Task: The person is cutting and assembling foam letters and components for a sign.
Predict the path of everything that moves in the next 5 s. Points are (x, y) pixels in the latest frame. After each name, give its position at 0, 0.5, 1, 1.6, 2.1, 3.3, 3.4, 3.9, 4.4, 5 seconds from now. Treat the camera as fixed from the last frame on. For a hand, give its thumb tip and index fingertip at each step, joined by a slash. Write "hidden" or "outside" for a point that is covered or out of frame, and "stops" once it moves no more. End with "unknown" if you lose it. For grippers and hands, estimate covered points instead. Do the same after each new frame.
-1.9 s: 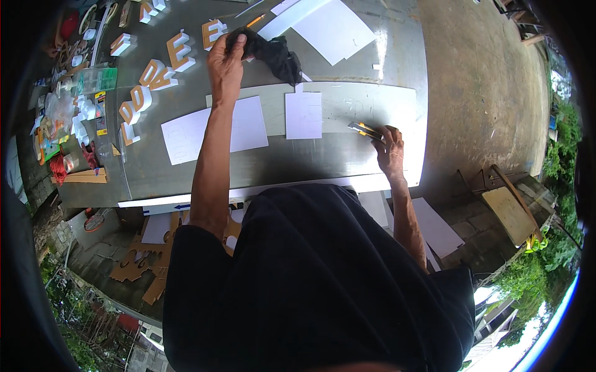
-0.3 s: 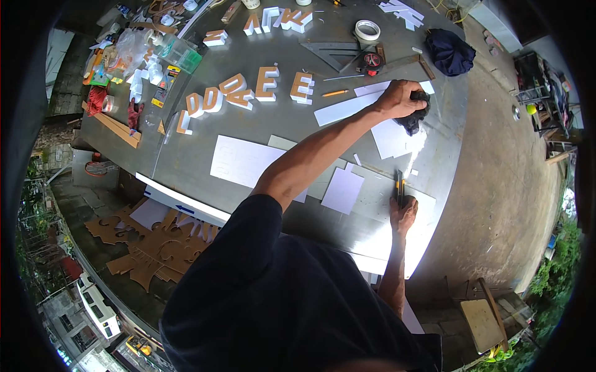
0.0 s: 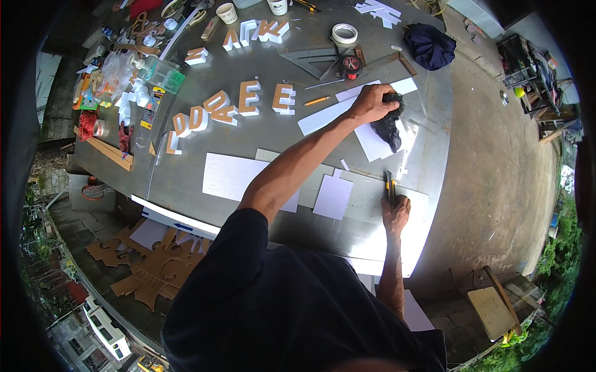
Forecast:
black mesh cloth: (389, 121) (375, 114) (359, 124) stops
long white straightedge strip: (346, 108) (346, 108) (346, 108) (363, 101) (357, 100) (356, 144) (356, 146) (380, 181) (400, 186) (416, 184)
left hand: (398, 106)/(395, 98) (364, 109)/(360, 84) (322, 190)/(324, 175) (317, 136)/(315, 115) (309, 138)/(306, 130) (311, 188)/(313, 182) (312, 189)/(314, 184) (323, 212)/(324, 205) (341, 233)/(338, 223) (333, 226)/(327, 207)
right hand: (384, 202)/(399, 197) (383, 201)/(397, 197) (383, 201)/(398, 197) (384, 200)/(399, 196) (383, 201)/(398, 197) (390, 195)/(403, 188) (393, 192)/(405, 188) (403, 177)/(396, 164) (414, 181)/(410, 170) (406, 190)/(423, 174)

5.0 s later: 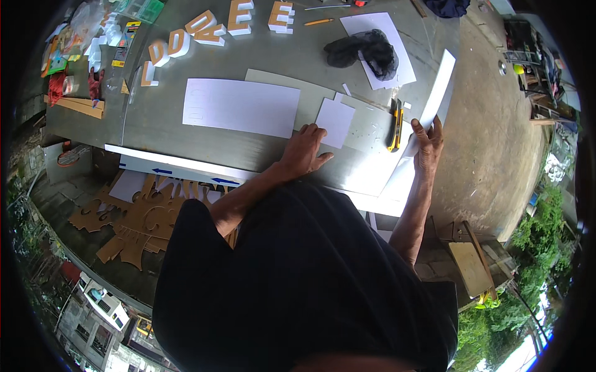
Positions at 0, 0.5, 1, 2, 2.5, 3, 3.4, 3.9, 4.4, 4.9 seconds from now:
long white straightedge strip: (425, 119) (383, 141) (372, 137) (354, 147) (358, 145) (357, 142) stops
small white foam rectangle: (334, 123) (344, 118) (343, 116) (339, 118) (344, 118) (342, 116) (343, 116) (347, 116) stops
left hand: (331, 155)/(325, 134) (344, 143)/(337, 106) (333, 137)/(338, 107) (324, 135)/(333, 110) (337, 136)/(332, 102) (336, 136)/(332, 105) (337, 136)/(333, 104) (341, 133)/(339, 102) stops
right hand: (414, 123)/(430, 111) (374, 150)/(391, 130) (362, 147)/(379, 128) (341, 151)/(360, 137) (339, 153)/(358, 138) stops

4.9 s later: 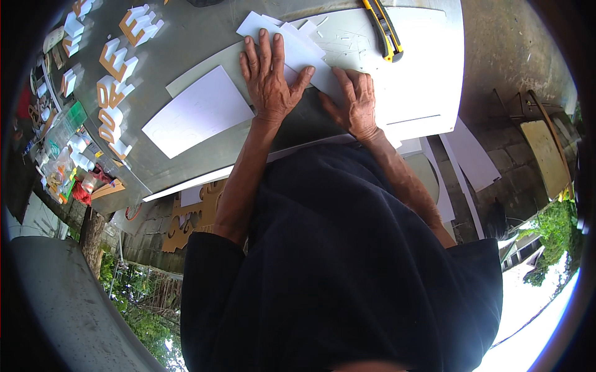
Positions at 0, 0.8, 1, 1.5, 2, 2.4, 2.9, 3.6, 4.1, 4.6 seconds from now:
long white straightedge strip: (326, 79) (326, 79) (327, 80) (326, 79) (327, 79) (328, 80) (327, 77) (325, 60) stops

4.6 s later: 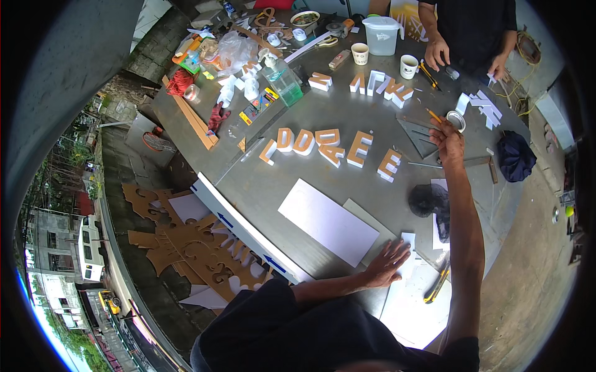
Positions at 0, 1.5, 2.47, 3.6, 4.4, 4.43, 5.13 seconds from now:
yellow and black utility knife: (438, 284) (438, 284) (423, 276) (419, 268) (419, 265) (419, 265) (417, 276)
long white straightedge strip: (404, 277) (396, 285) stops
right hand: (443, 121)/(439, 117) (436, 291)/(444, 293) (406, 286)/(415, 280) (405, 280)/(415, 271) (401, 280)/(413, 272) (401, 280)/(413, 272) (400, 295)/(409, 285)

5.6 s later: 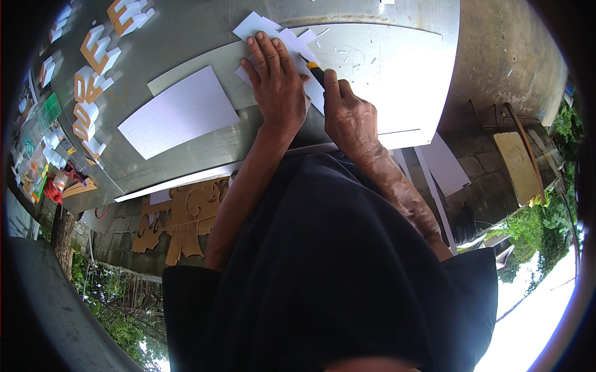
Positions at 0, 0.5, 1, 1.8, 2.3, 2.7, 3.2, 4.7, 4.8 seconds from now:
yellow and black utility knife: (317, 73) (324, 82) (333, 90) (303, 50) (299, 49) (339, 92) (321, 40) (424, 83) (424, 82)
long white straightedge strip: (316, 92) (318, 95) (320, 95) (311, 91) (307, 88) (320, 92) (318, 93) (411, 85) (411, 84)
small white foam rectangle: (285, 59) (284, 60) (285, 59) (276, 61) (276, 61) (280, 60) (282, 58) (276, 73) (267, 80)
left hand: (306, 75)/(277, 42) (302, 75)/(276, 40) (302, 75)/(276, 40) (305, 73)/(278, 41) (301, 72)/(278, 40) (304, 76)/(277, 40) (296, 81)/(268, 49) (270, 81)/(281, 36) (269, 79)/(264, 41)
right hand: (336, 100)/(334, 74) (343, 111)/(342, 84) (348, 117)/(348, 92) (313, 71)/(315, 50) (310, 76)/(317, 53) (346, 113)/(350, 93) (314, 56)/(335, 47) (401, 97)/(426, 85) (402, 95)/(426, 86)

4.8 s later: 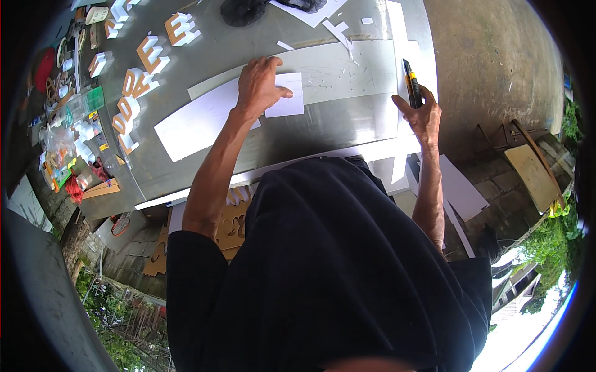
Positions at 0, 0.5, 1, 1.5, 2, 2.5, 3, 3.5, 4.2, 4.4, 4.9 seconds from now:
yellow and black utility knife: (412, 85) (396, 74) (313, 96) (317, 101) (377, 84) (385, 82) (356, 88) (321, 92) (322, 109) stops
long white straightedge strip: (401, 88) (386, 76) (318, 101) (317, 95) (371, 73) (378, 65) (348, 74) (319, 84) (321, 95) (319, 96) (316, 95)
small white foam rectangle: (284, 95) (294, 78) (298, 85) (300, 84) (301, 83) (285, 77) (300, 75) (303, 75) (310, 74) stops
left hand: (285, 95)/(281, 64) (279, 80)/(277, 81) (285, 98)/(267, 84) (304, 100)/(281, 74) (305, 108)/(277, 75) (303, 94)/(266, 67) (298, 100)/(275, 65) (311, 104)/(278, 72) (301, 88)/(285, 65) stops
right hand: (394, 97)/(416, 90) (379, 92)/(403, 79) (315, 115)/(326, 91) (319, 115)/(330, 89) (365, 97)/(384, 79) (373, 96)/(391, 77) (347, 105)/(363, 83) (318, 107)/(331, 82) (318, 123)/(335, 100) stops

